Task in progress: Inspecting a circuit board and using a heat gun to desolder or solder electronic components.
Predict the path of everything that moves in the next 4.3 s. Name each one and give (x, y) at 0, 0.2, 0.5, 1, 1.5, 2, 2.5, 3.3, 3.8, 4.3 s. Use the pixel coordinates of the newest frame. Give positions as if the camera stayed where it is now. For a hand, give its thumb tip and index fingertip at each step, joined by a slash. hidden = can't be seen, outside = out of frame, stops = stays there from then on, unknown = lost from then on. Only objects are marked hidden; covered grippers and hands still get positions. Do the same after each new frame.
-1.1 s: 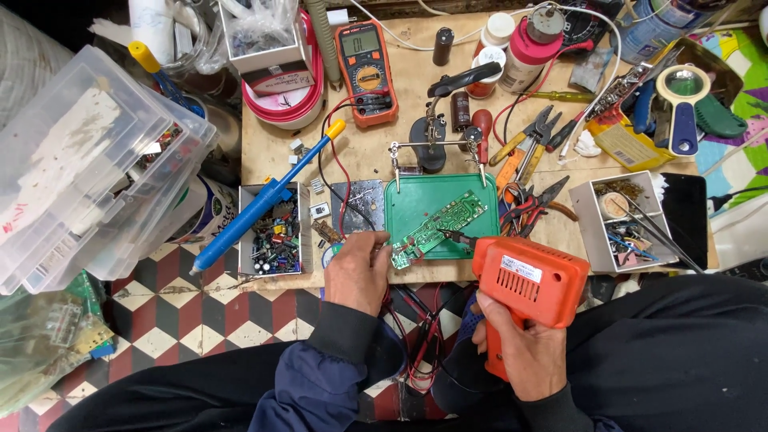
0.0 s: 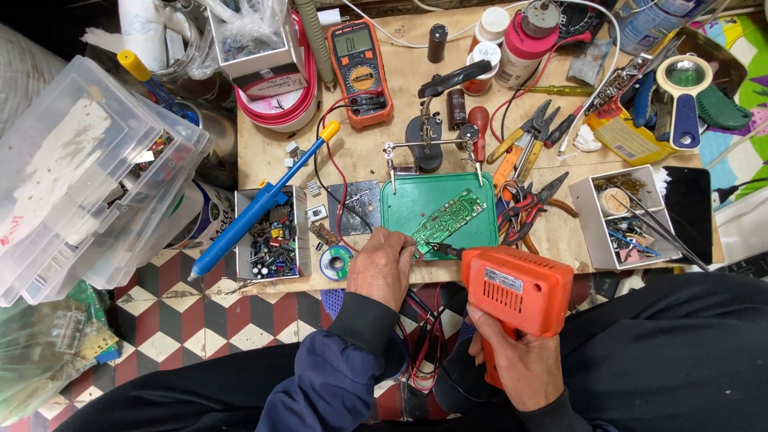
left hand: (409, 248)/(408, 246) (410, 249)/(408, 245) (409, 251)/(406, 247) (409, 253)/(406, 250) (409, 251)/(405, 251) (409, 252)/(405, 252) (409, 253)/(406, 253) (411, 253)/(407, 254) (411, 254)/(408, 254) (395, 244)/(391, 239)

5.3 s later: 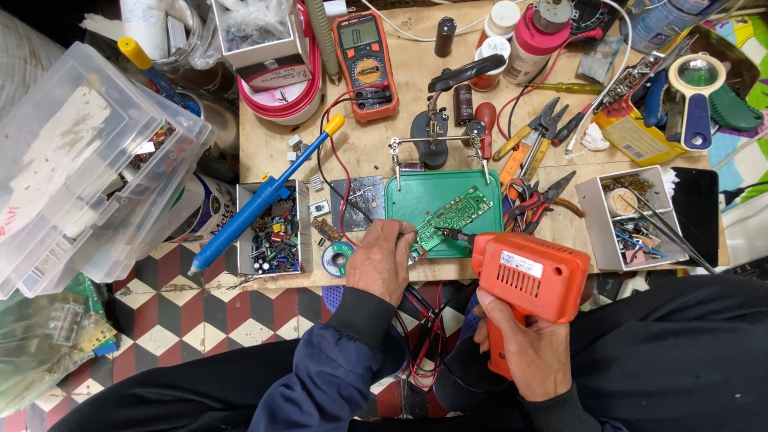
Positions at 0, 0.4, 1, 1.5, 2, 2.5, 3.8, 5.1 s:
left hand: (409, 239)/(409, 233) (408, 244)/(405, 236) (414, 252)/(413, 246) stops

